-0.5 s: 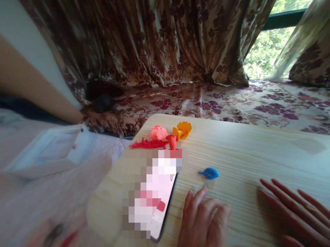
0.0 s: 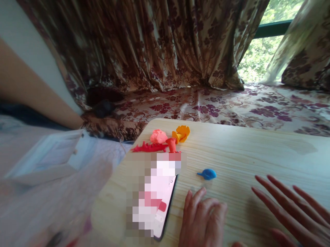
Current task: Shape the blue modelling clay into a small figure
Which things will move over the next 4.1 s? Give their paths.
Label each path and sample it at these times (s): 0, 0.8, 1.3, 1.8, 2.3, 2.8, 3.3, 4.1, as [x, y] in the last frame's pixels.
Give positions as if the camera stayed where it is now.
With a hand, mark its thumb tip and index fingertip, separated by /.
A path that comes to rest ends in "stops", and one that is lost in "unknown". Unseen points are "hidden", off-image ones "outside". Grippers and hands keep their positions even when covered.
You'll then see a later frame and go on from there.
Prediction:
left hand: [238, 239]/[226, 206] [226, 227]/[223, 201] [224, 227]/[221, 199] [222, 227]/[221, 198] [220, 228]/[219, 197] [218, 225]/[216, 195] stops

